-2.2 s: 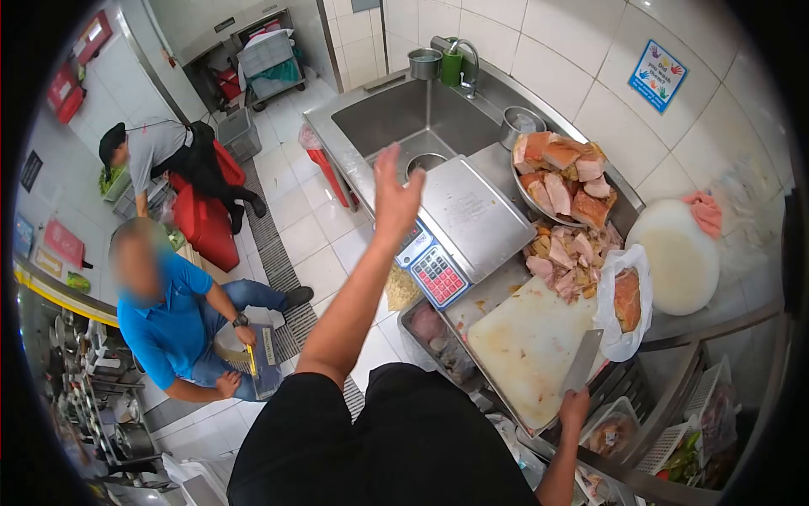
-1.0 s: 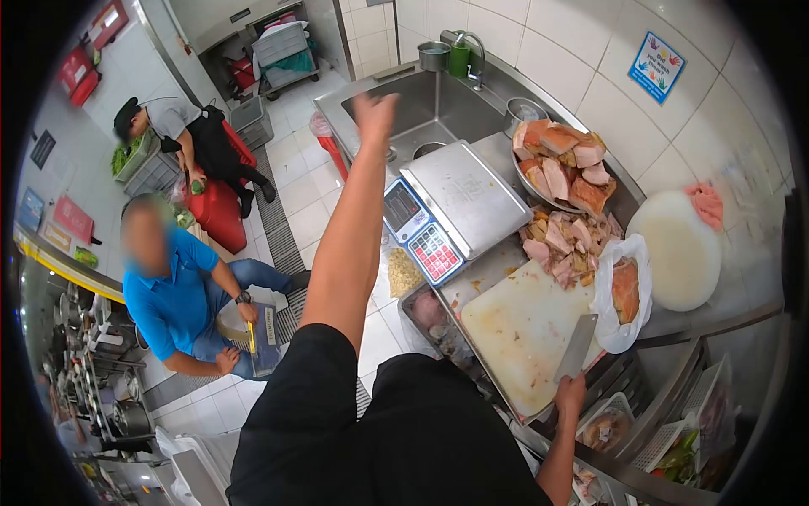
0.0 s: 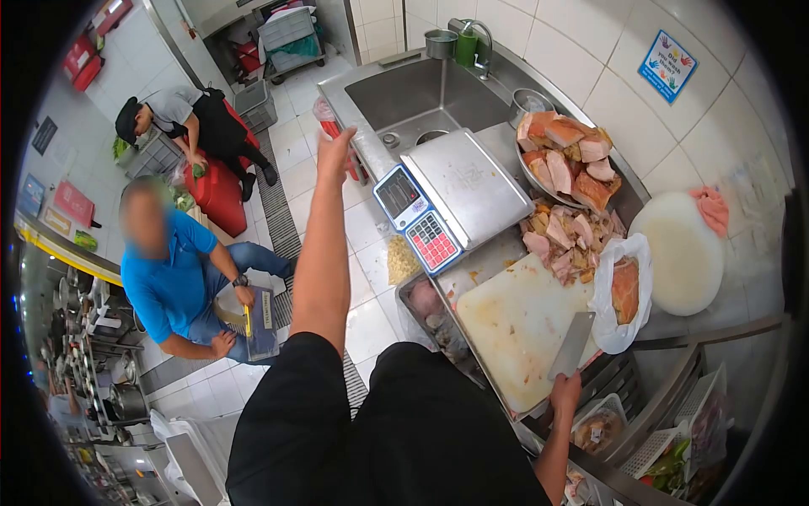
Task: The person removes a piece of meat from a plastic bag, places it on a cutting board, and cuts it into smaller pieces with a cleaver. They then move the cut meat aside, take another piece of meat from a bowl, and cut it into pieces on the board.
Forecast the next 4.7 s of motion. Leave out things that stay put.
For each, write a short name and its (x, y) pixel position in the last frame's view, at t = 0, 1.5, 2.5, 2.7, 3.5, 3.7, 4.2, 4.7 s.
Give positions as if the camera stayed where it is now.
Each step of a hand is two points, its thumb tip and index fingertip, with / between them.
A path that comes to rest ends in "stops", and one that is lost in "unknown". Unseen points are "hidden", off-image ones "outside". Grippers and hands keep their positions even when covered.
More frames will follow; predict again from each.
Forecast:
steel cleaver: (571, 349) (574, 377) (620, 347) (619, 343) (595, 347) (593, 346) (583, 353) (585, 351)
white plastic bag: (622, 293) (622, 293) (613, 282) (614, 276) (567, 299) (565, 299) (559, 303) (559, 303)
slab of roast pork belly: (626, 290) (626, 290) (617, 289) (614, 287) (567, 333) stops
left hand: (353, 125)/(319, 127) (566, 319)/(570, 311) (639, 266)/(631, 270) (637, 274)/(632, 274) (547, 325)/(544, 307) (528, 336)/(533, 324) (475, 220)/(474, 208) (410, 188)/(386, 180)
right hand: (564, 371)/(568, 365) (560, 397)/(556, 400) (611, 356)/(610, 357) (612, 350)/(610, 352) (586, 365)/(588, 360) (583, 366)/(585, 363) (568, 374)/(575, 370) (570, 372)/(576, 368)

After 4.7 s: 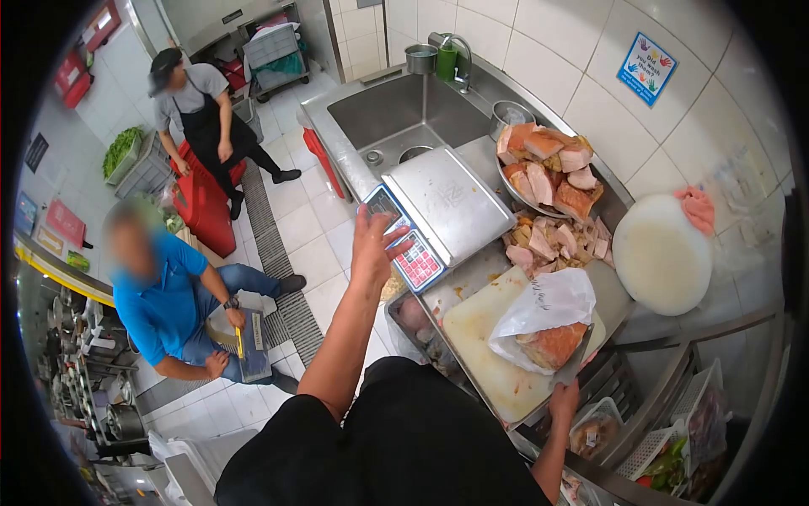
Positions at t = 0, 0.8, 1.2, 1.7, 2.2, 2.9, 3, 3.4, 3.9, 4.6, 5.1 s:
steel cleaver: (575, 358) (574, 363) (573, 360) (573, 367) (568, 377) (567, 382) (567, 381) (573, 387) (559, 419) outside (482, 494)
white plastic bag: (545, 312) (549, 311) (550, 305) (557, 294) (560, 300) (542, 325) (542, 323) (539, 305) (585, 291) (484, 482) (486, 465)
slab of roast pork belly: (552, 344) (553, 344) (552, 341) (547, 332) (545, 342) (511, 337) (508, 338) (529, 348) stops
left hand: (389, 210)/(367, 202) (519, 358)/(520, 335) (527, 348)/(531, 334) (556, 293)/(539, 268) (556, 304)/(544, 270) (541, 374)/(536, 369) (554, 363)/(542, 363) (536, 310)/(535, 285) (580, 286)/(587, 270) (505, 476)/(514, 463) (528, 460)/(534, 456)
right hand: (560, 380)/(567, 375) (560, 380)/(565, 376) (562, 382)/(566, 381) (565, 389)/(566, 386) (562, 395)/(561, 391) (559, 395)/(558, 393) (562, 397)/(562, 395) (562, 414)/(560, 415) (537, 442)/(536, 444) outside outside

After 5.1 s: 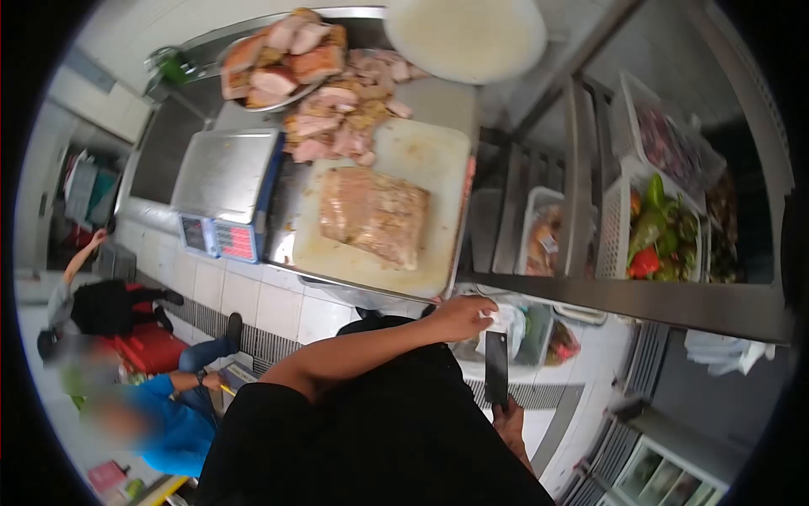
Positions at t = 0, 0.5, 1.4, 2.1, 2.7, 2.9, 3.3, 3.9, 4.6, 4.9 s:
steel cleaver: (497, 369) (458, 263) (462, 235) (465, 238) (465, 238) (463, 236) (427, 212) (449, 216) (470, 229) (468, 232)
slab of roast pork belly: (373, 216) (373, 216) (373, 216) (373, 216) (373, 216) (373, 216) (367, 201) (370, 195) stops
clear plastic wrap: (373, 216) (373, 216) (373, 216) (373, 216) (373, 216) (373, 216) (364, 201) (366, 201) (366, 201) (377, 191)
pile of chopped pork: (344, 111) (344, 111) (344, 111) (341, 105) (343, 95) (327, 89) (340, 96) stops
left hand: (488, 319)/(493, 309) (315, 224)/(309, 210) (266, 176)/(248, 153) (371, 142)/(366, 108) (384, 105)/(381, 77) (327, 139)/(317, 138) (346, 208)/(321, 177) (344, 234)/(346, 226) (324, 207)/(323, 166) (392, 168)/(402, 158)
right hand: (497, 399)/(495, 400) (465, 304)/(471, 302) (469, 267)/(472, 264) (470, 277)/(475, 274) (470, 273)/(477, 273) (470, 272)/(474, 273) (428, 243)/(431, 243) (451, 249)/(455, 253) (468, 264)/(473, 267) (471, 274)/(473, 278)

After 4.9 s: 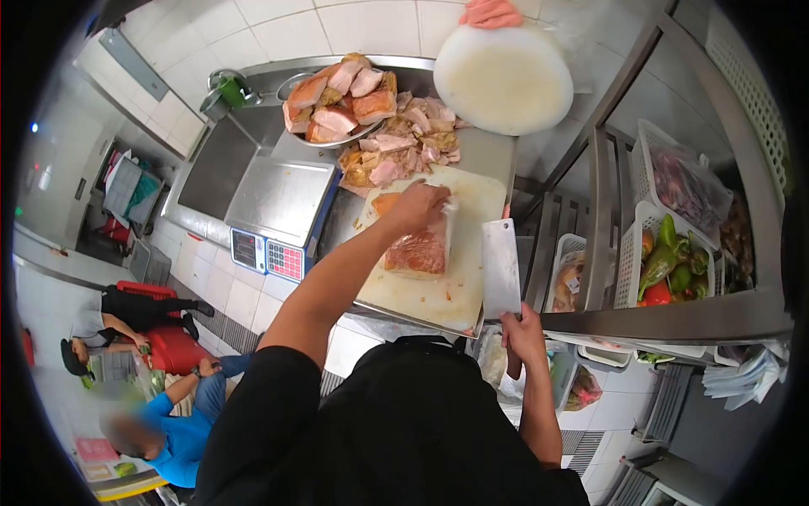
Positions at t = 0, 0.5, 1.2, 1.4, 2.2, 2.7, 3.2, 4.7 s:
steel cleaver: (501, 271) (461, 267) (472, 252) (468, 239) (460, 234) (473, 240) (501, 293) (508, 390)
slab of roast pork belly: (417, 235) (426, 197) (416, 229) (416, 229) (406, 211) (378, 213) (389, 207) (404, 209)
clear plastic wrap: (422, 230) (438, 169) (404, 234) (407, 229) (382, 217) (367, 149) (448, 210) (486, 357)
left hand: (437, 210)/(447, 202) (454, 102)/(455, 101) (343, 164)/(343, 165) (383, 260)/(359, 217) (371, 170)/(364, 184) (296, 35)/(299, 56) (438, 243)/(443, 226) (394, 195)/(382, 183)
right hand: (502, 308)/(503, 312) (466, 297)/(469, 297) (475, 282)/(478, 282) (471, 274)/(475, 275) (466, 267)/(469, 269) (476, 273)/(477, 274) (498, 327)/(498, 325) (508, 423)/(512, 425)

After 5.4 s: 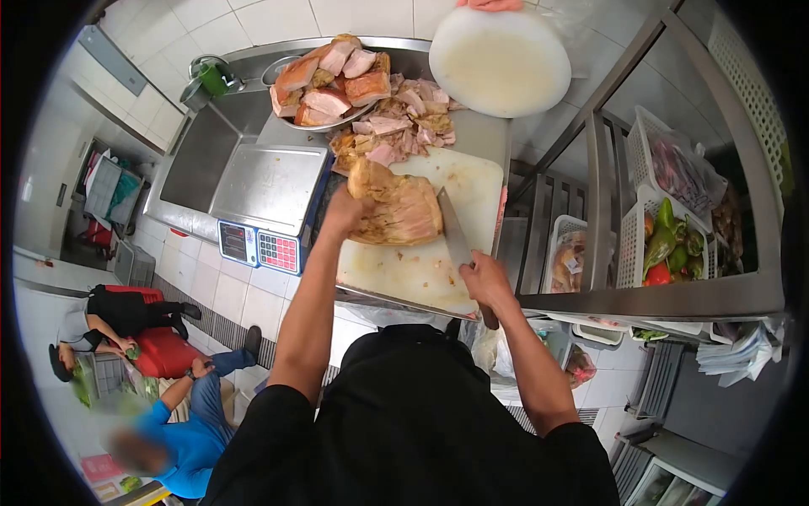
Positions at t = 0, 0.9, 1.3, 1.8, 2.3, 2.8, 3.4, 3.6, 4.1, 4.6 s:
steel cleaver: (455, 234) (515, 266) (486, 248) (448, 231) (448, 238) (448, 241) (429, 214) (413, 199) (430, 220) (437, 231)
slab of roast pork belly: (396, 206) (426, 235) (422, 238) (430, 237) stops
left hand: (375, 200)/(366, 182) (418, 191)/(415, 188) (390, 233)/(385, 212) (408, 269)/(387, 243) (411, 268)/(391, 244) (407, 230)/(392, 207) (419, 219)/(409, 205) stops
right hand: (463, 264)/(469, 262) (517, 299)/(517, 304) (494, 282)/(501, 285) (469, 271)/(477, 268) (469, 278)/(476, 275) (469, 280)/(476, 277) (451, 246)/(459, 243) (430, 225)/(440, 225) (447, 245)/(458, 246) (454, 263)/(462, 262)

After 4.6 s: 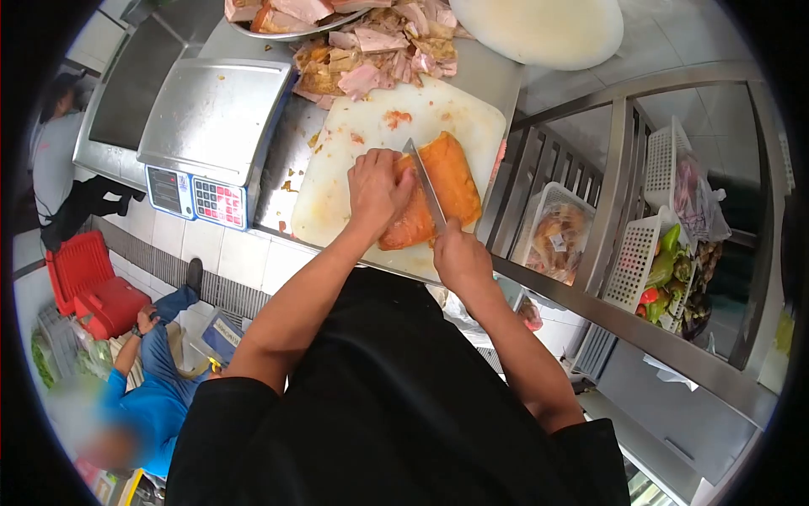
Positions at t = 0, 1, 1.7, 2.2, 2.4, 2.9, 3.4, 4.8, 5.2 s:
steel cleaver: (426, 188) (431, 212) (431, 204) (433, 206) (427, 199) (429, 200) (420, 179) (401, 208) (393, 208)
slab of roast pork belly: (425, 192) (425, 192) (425, 192) (425, 192) (425, 192) (425, 192) (425, 192) (364, 181) (363, 181)
left hand: (406, 165)/(399, 149) (475, 172)/(476, 139) (474, 153)/(490, 121) (479, 140)/(502, 108) (491, 113)/(504, 74) (570, 105)/(594, 64) (468, 80)/(476, 40) (358, 212)/(330, 160) (357, 211)/(330, 160)
right hand: (443, 233)/(451, 230) (438, 236)/(444, 236) (440, 235)/(443, 230) (440, 235)/(444, 231) (438, 232)/(443, 226) (445, 248)/(449, 245) (442, 221)/(442, 213) (430, 255)/(439, 247) (422, 254)/(430, 249)

